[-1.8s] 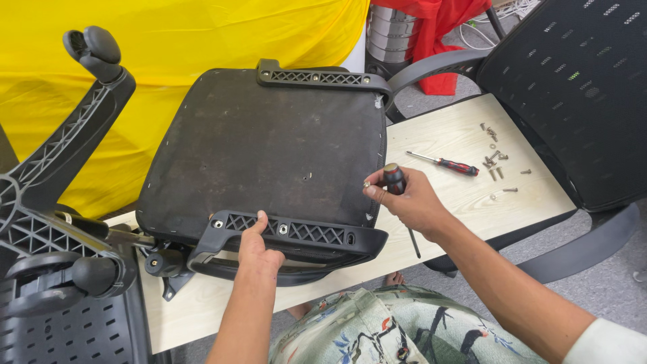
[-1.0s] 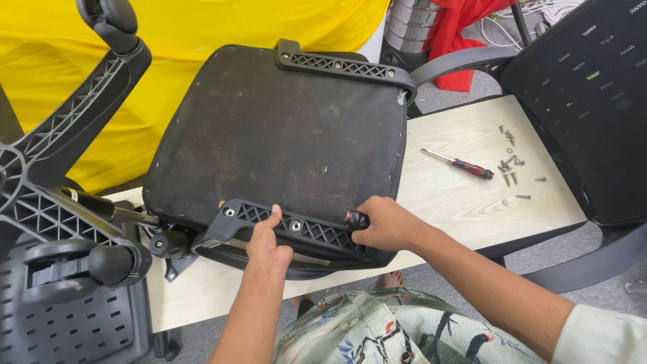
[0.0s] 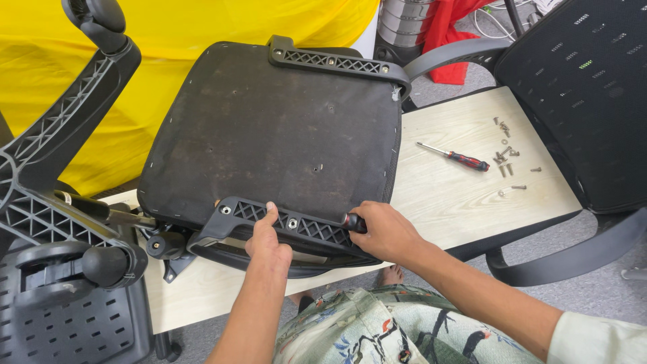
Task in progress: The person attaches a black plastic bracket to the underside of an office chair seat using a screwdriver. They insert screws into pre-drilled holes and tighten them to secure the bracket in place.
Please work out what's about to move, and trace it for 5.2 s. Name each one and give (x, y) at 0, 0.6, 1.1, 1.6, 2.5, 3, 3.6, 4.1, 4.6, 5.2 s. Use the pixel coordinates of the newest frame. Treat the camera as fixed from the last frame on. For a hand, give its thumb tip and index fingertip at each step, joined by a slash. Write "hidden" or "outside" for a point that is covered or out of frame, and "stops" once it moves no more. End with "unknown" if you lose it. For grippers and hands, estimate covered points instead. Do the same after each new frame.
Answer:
red and black screwdriver: (355, 222) (356, 224) (368, 215) (452, 227) (459, 237) (448, 235) (503, 219) (499, 190) (495, 178) (382, 193)
black plastic armrest bracket: (293, 229) (294, 228) (294, 228) (292, 230) (281, 231) (280, 227) (278, 228) (276, 229) (279, 234) (289, 234)
metal screw: hidden hidden hidden (477, 190) (498, 200) (488, 195) (430, 203) stops
metal screw: (510, 169) (510, 169) (510, 169) (510, 169) (510, 169) (510, 169) (510, 169) hidden hidden (366, 147)
left hand: (273, 205)/(269, 214) (275, 205)/(271, 215) (274, 206)/(271, 220) (269, 206)/(269, 211) (254, 203)/(260, 206) (254, 198)/(260, 203) (253, 200)/(260, 205) (253, 202)/(256, 208) (254, 206)/(258, 212) (264, 205)/(270, 208)
right hand: (354, 234)/(350, 221) (357, 233)/(351, 222) (361, 223)/(360, 214) (452, 192)/(456, 203) (459, 211)/(457, 212) (461, 220)/(453, 219) (492, 198)/(500, 192) (487, 191)/(496, 180) (485, 186)/(491, 164) (377, 203)/(354, 156)

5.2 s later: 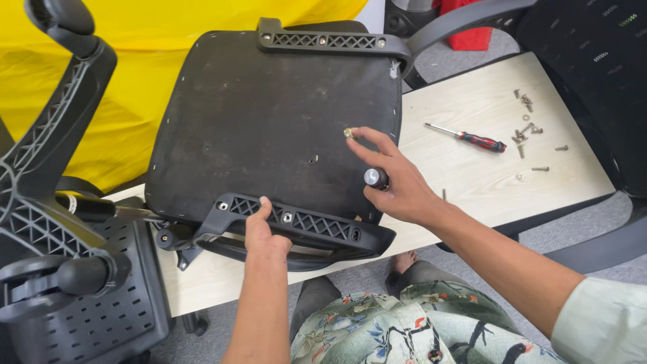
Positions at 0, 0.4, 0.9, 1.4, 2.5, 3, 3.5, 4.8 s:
red and black screwdriver: (377, 179) (360, 177) (373, 155) (381, 154) (405, 204) (394, 221) (425, 242) (412, 231)
black plastic armrest bracket: (293, 222) (296, 220) (296, 219) (294, 218) (295, 213) (292, 214) (293, 214) (285, 209)
metal screw: (348, 132) (335, 167) (336, 155) (342, 153) hidden hidden hidden hidden
left hand: (265, 195)/(273, 197) (271, 197)/(274, 205) (270, 196)/(275, 204) (268, 196)/(271, 210) (269, 193)/(271, 205) (269, 193)/(269, 212) (269, 191)/(269, 208) (318, 213)/(283, 210)
right hand: (373, 189)/(345, 141) (350, 186)/(346, 171) (341, 157)/(341, 156) (347, 156)/(348, 156) (374, 198)/(371, 196) (363, 240)/(374, 214) (373, 225)/(387, 229) (367, 216)/(379, 218)

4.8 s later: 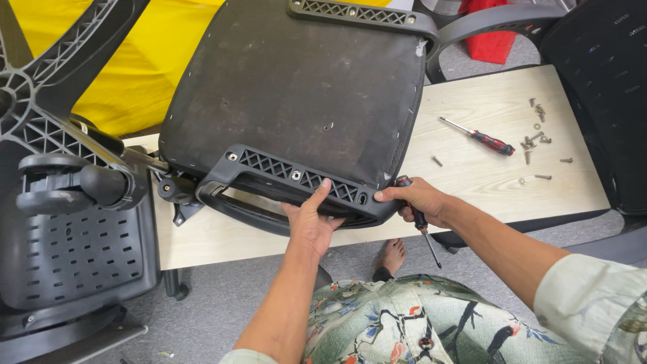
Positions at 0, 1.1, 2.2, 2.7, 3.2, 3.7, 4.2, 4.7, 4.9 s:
red and black screwdriver: (419, 217) (416, 216) (409, 199) (411, 207) (393, 210) (390, 215) (414, 211) (395, 192) (375, 180)
metal screw: hidden hidden (365, 185) (361, 195) (362, 197) (364, 198) (365, 200) (355, 200) (354, 200)
left hand: (330, 186)/(293, 184) (316, 173)/(312, 190) (315, 181)/(313, 190) (316, 177)/(316, 189) (316, 177)/(315, 194) (315, 176)/(312, 190) stops
right hand: (377, 197)/(387, 202) (405, 184)/(393, 190) (375, 176)/(370, 178) (368, 190)/(369, 189) (375, 234)/(378, 222) (374, 236)/(378, 227) (371, 198)/(377, 197) (363, 199)/(365, 193) (361, 199)/(363, 191)

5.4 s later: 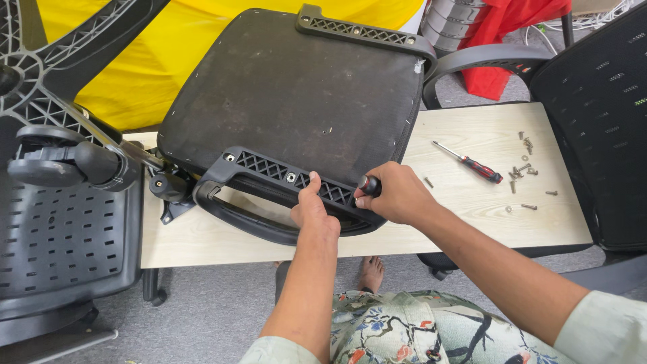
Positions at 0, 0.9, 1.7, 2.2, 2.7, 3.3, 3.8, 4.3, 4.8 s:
red and black screwdriver: (371, 187) (383, 181) (376, 190) (387, 178) (412, 162) (421, 123) (404, 138) (391, 141) (371, 151)
right hand: (360, 204)/(362, 196) (370, 196)/(368, 188) (360, 209)/(374, 194) (369, 188)/(386, 181) (395, 158)/(391, 139) (417, 125)/(442, 47) (400, 149)/(415, 80) (386, 153)/(399, 87) (373, 163)/(369, 90)

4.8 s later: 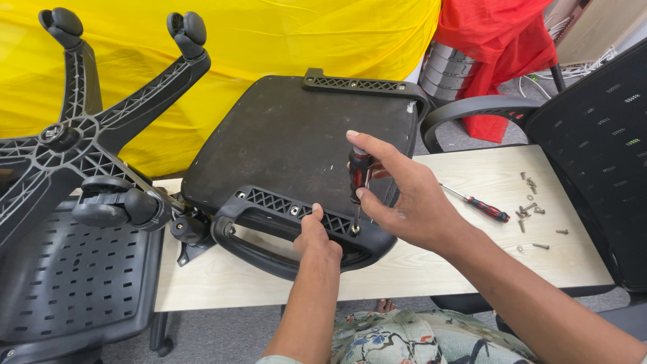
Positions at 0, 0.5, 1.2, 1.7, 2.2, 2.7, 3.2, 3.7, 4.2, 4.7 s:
right hand: (362, 193)/(352, 133) (349, 198)/(357, 158) (350, 204)/(357, 131) (352, 199)/(351, 141) (352, 199)/(352, 144) (356, 201)/(358, 147) (366, 193)/(353, 141) (363, 195)/(343, 141) (352, 201)/(351, 141) (359, 203)/(344, 148)

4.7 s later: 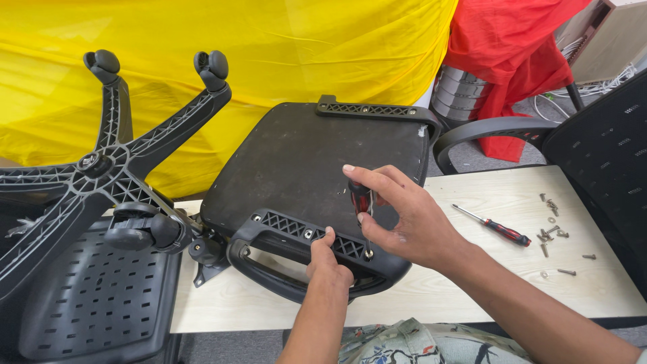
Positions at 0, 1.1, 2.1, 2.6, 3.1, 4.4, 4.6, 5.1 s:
right hand: (364, 220)/(348, 168) (356, 229)/(340, 175) (365, 217)/(347, 173) (359, 212)/(342, 160) (351, 216)/(345, 162) (352, 220)/(346, 162) stops

